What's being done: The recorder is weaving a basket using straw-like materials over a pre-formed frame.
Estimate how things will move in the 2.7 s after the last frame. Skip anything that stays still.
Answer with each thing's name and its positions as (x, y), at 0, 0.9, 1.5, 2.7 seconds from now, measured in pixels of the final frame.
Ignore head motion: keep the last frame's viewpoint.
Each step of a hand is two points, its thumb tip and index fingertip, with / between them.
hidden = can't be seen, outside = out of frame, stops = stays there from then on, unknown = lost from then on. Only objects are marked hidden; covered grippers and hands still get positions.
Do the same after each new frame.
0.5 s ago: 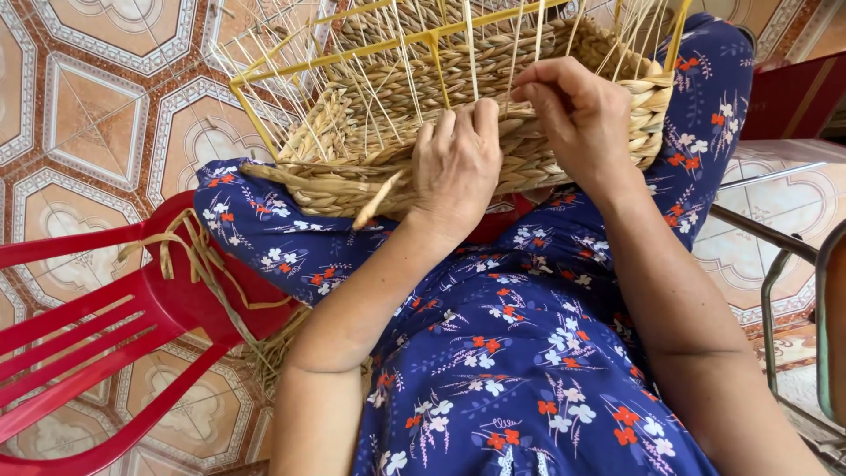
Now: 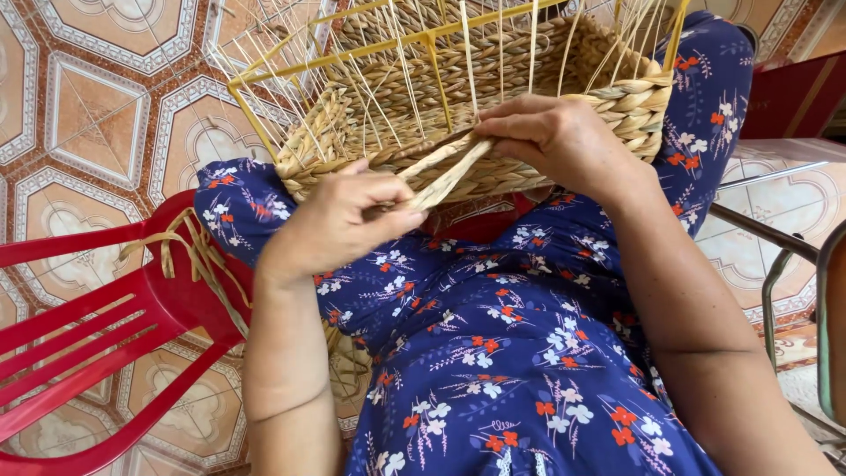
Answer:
long straw strand: (426, 161) (405, 75) (339, 188) (337, 195)
short straw strand: (447, 178) (483, 220) (484, 194) (465, 118)
left hand: (417, 216)/(409, 216) (505, 137)/(507, 131) (358, 185)/(355, 171) (468, 173)/(445, 135)
right hand: (494, 149)/(478, 127) (494, 108)/(489, 99) (493, 101)/(500, 92) (484, 108)/(490, 94)

